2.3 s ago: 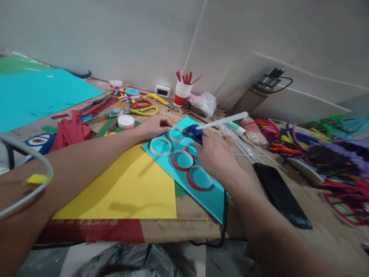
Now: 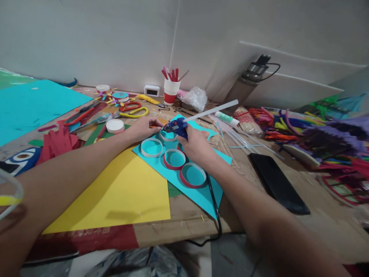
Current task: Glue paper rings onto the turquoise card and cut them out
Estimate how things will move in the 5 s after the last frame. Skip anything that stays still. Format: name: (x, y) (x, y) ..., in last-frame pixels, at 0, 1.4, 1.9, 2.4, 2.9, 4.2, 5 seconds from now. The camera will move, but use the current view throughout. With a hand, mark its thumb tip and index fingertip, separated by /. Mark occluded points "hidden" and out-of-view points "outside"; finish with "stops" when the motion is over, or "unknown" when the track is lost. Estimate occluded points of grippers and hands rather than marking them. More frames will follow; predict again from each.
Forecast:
blue hot glue gun: (178, 127) (186, 125) (187, 127) (186, 128) (184, 131) (182, 128) (178, 128)

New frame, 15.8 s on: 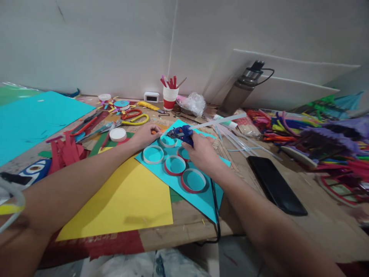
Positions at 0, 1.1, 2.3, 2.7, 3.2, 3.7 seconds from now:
blue hot glue gun: (183, 135) (184, 136) (189, 134) (196, 130) stops
left hand: (163, 133)/(159, 136) (163, 133)/(161, 135) (162, 132)/(160, 135) (159, 127)/(158, 129) (163, 127)/(163, 127) (177, 126)/(173, 126)
right hand: (185, 141)/(186, 141) (188, 145)/(189, 143) (189, 142)/(190, 141) (194, 139)/(194, 133) (195, 138)/(194, 137) (195, 138)/(196, 138)

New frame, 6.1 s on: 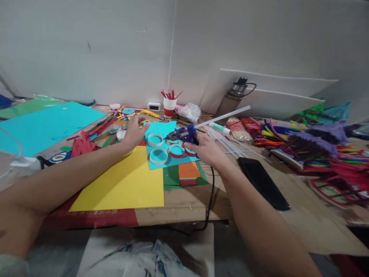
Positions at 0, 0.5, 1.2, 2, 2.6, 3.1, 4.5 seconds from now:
blue hot glue gun: (187, 135) (183, 142) (178, 147) (177, 149) stops
left hand: (149, 123)/(147, 120) (156, 152)/(156, 144) (157, 158)/(156, 147) (158, 159)/(156, 148) (157, 160)/(156, 145) stops
right hand: (184, 143)/(184, 140) (180, 150)/(179, 146) (177, 153)/(175, 151) (176, 156)/(176, 155) (173, 158)/(172, 157) (175, 158)/(175, 157) (175, 157)/(176, 160)

